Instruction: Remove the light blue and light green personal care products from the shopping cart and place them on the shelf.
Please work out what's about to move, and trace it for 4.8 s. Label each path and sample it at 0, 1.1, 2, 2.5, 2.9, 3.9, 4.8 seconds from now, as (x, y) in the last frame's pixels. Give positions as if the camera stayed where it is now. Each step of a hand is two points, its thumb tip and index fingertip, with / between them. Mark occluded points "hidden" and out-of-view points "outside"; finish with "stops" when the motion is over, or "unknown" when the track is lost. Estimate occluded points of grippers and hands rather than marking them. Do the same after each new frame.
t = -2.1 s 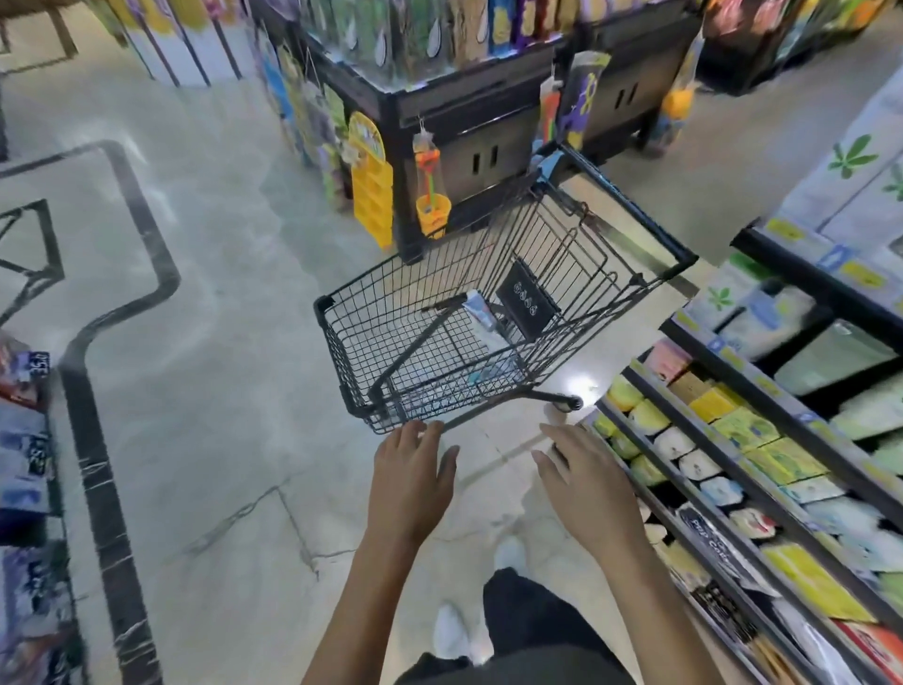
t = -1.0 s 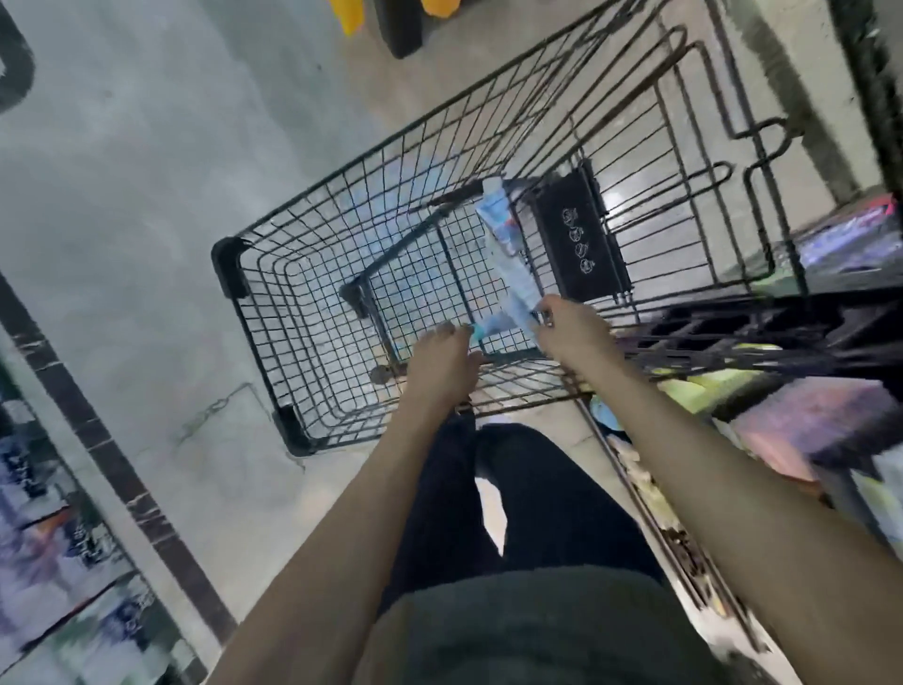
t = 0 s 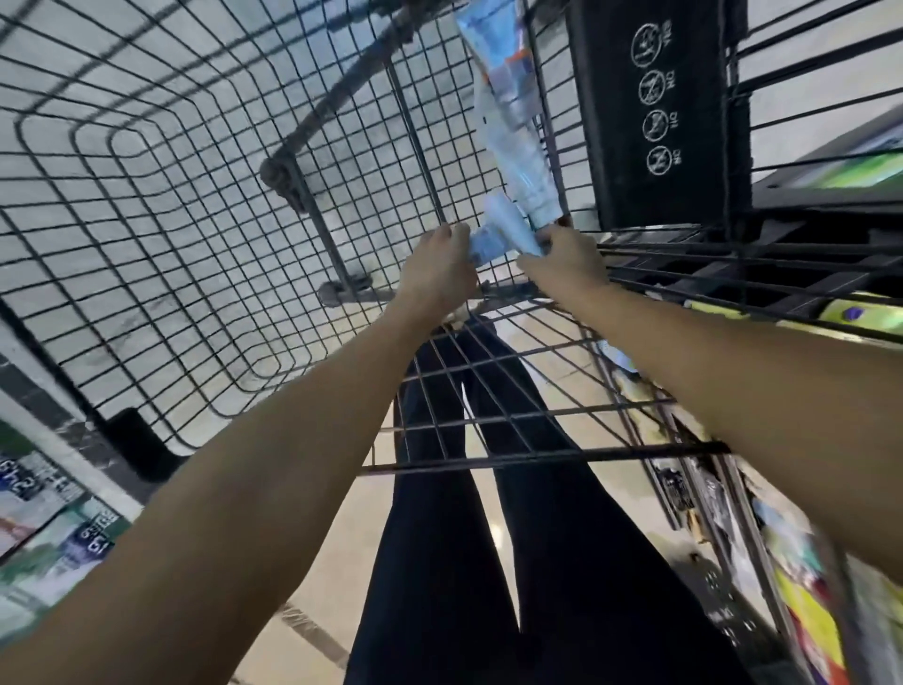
light blue tube with teal cap: (487, 244) hidden hidden hidden outside outside hidden
light green tube: (512, 226) hidden hidden outside outside outside outside

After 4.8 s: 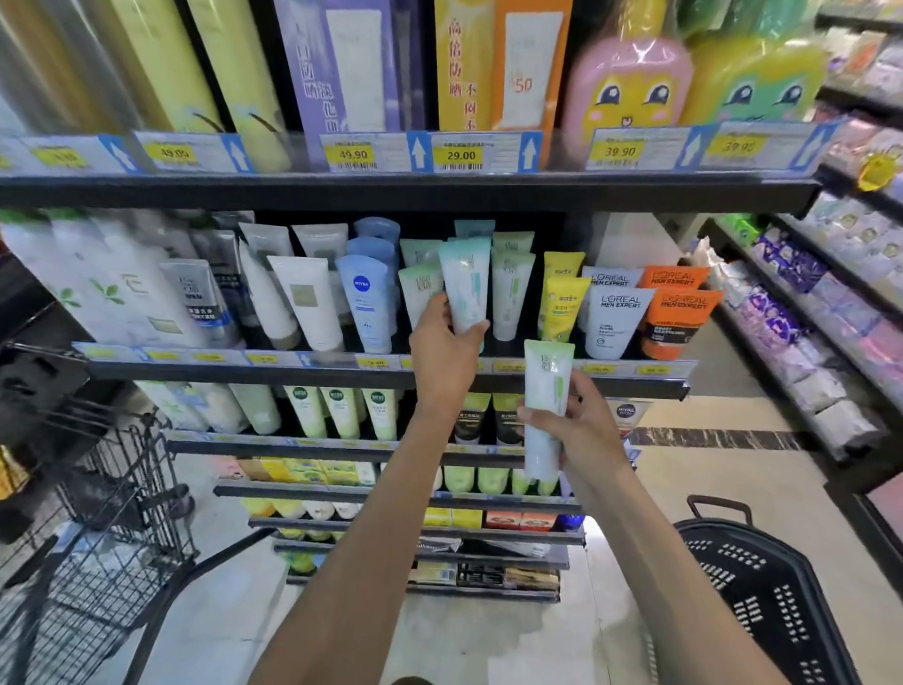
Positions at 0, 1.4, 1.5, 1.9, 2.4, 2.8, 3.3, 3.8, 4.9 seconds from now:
light blue tube with teal cap: (466, 285) (462, 305) (462, 308) stops
light green tube: (546, 407) (533, 394) (530, 384) (513, 322) (499, 302) (495, 312) (498, 310) (498, 309) (483, 327)
left hand: (484, 321)/(463, 296) (473, 344)/(440, 324) (468, 348)/(437, 333) (434, 376)/(418, 361) (431, 379)/(418, 364) (429, 381)/(418, 363) (430, 379)/(418, 363) (430, 379)/(419, 364) (204, 670)/(191, 646)
right hand: (515, 410)/(538, 372) (510, 399)/(542, 364) (509, 386)/(540, 356) (495, 326)/(530, 305) (486, 309)/(526, 285) (485, 326)/(515, 308) (487, 331)/(518, 313) (488, 335)/(516, 319) (291, 620)/(301, 567)

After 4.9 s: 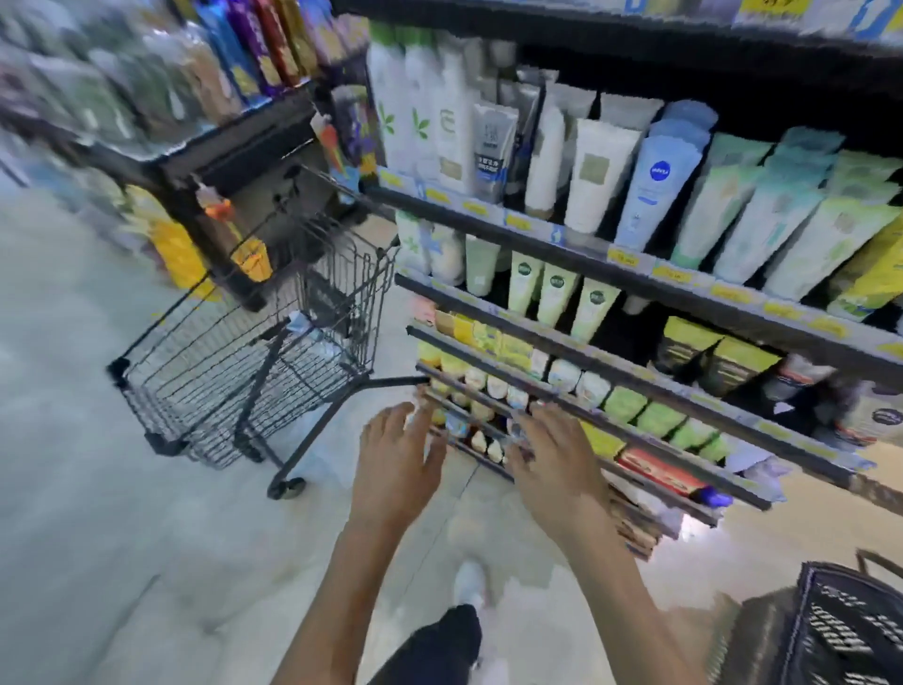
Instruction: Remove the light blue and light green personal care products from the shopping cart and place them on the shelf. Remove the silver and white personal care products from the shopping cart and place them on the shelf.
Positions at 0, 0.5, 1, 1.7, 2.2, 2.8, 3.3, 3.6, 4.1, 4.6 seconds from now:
silver Nivea Men tube: (301, 325) (301, 325) (301, 325) (301, 325) (301, 325) (301, 325) (298, 321) (295, 325) (269, 329) (217, 237)
white tube with pale print: hidden (333, 353) (333, 353) (333, 353) (333, 353) (333, 353) (333, 353) (333, 363) (314, 339) (272, 249)
left hand: (440, 435)/(425, 417) (250, 492)/(240, 483) (185, 441)/(175, 431) (217, 324)/(208, 326) (244, 309)/(240, 315) (296, 320)/(290, 326) (312, 325)/(289, 327) (304, 327)/(293, 332) (273, 331)/(274, 327) (227, 241)/(227, 238)
right hand: (510, 433)/(517, 402) (331, 476)/(339, 458) (244, 416)/(259, 395) (254, 294)/(263, 288) (271, 299)/(281, 297) (319, 342)/(322, 337) (328, 359)/(334, 355) (326, 366)/(337, 365) (299, 341)/(311, 336) (250, 249)/(259, 240)

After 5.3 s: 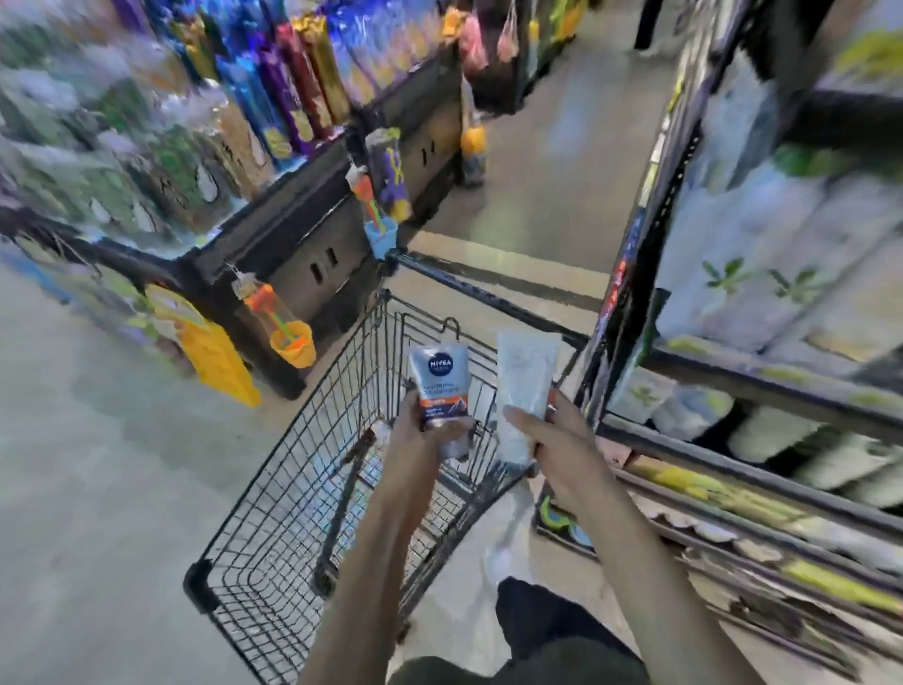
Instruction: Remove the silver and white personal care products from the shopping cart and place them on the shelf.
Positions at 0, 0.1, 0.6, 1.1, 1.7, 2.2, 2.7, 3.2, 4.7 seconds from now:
silver Nivea Men tube: (443, 394) (480, 409) (716, 520) outside outside outside outside outside outside
white tube with pale print: (523, 393) (565, 416) (840, 580) outside outside outside outside outside outside
left hand: (474, 429)/(450, 392) (508, 449)/(488, 411) (756, 599)/(735, 524) outside outside outside outside outside outside
right hand: (500, 417)/(509, 386) (539, 441)/(550, 408) (808, 601)/(825, 565) outside outside outside outside outside outside

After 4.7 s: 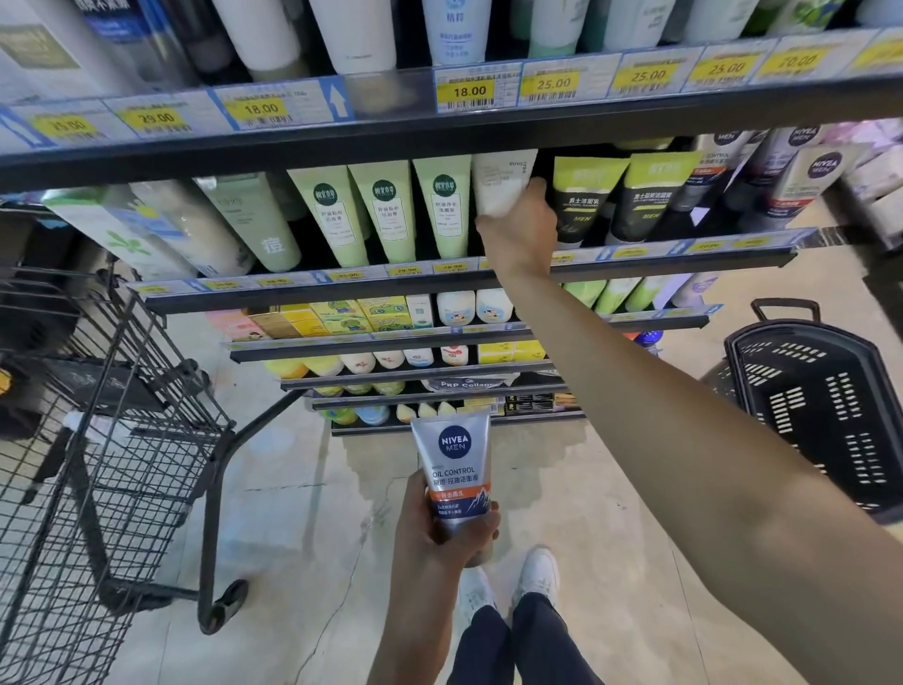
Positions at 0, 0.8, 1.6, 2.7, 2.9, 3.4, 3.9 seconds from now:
silver Nivea Men tube: (457, 476) (447, 476) (580, 400) (746, 179) (760, 163) (727, 184) (736, 183)
left hand: (500, 523)/(467, 473) (495, 523)/(458, 477) (618, 463)/(587, 402) (776, 216)/(732, 197) (782, 202)/(739, 177) (740, 219)/(701, 193) (749, 222)/(706, 205)
right hand: (488, 220)/(517, 198) (486, 199)/(508, 192) (718, 287)/(721, 278) (786, 241)/(782, 241) (787, 236)/(782, 238) (788, 234)/(777, 235) (788, 241)/(779, 231)

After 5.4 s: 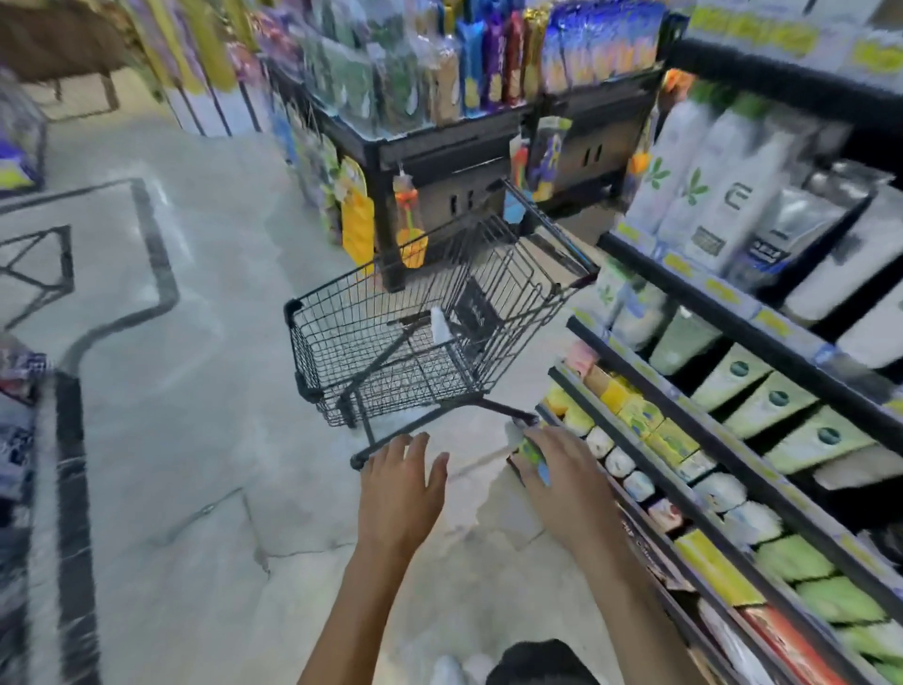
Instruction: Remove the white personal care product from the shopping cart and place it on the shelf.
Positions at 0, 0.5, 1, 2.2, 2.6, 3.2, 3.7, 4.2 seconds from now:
white tube with white cap: (440, 326) (440, 326) (440, 326) (434, 321) (422, 329) (419, 321) (413, 298) (416, 236)
left hand: (443, 453)/(425, 440) (425, 367)/(413, 362) (433, 314)/(422, 316) (445, 325)/(429, 323) (434, 337)/(414, 333) (419, 324)/(419, 325) (408, 272)/(405, 278) (408, 193)/(393, 195)
right hand: (521, 456)/(528, 433) (479, 360)/(484, 350) (473, 290)/(478, 286) (494, 251)/(520, 245) (479, 250)/(505, 244) (480, 250)/(504, 244) (477, 241)/(501, 231) (477, 219)/(490, 212)

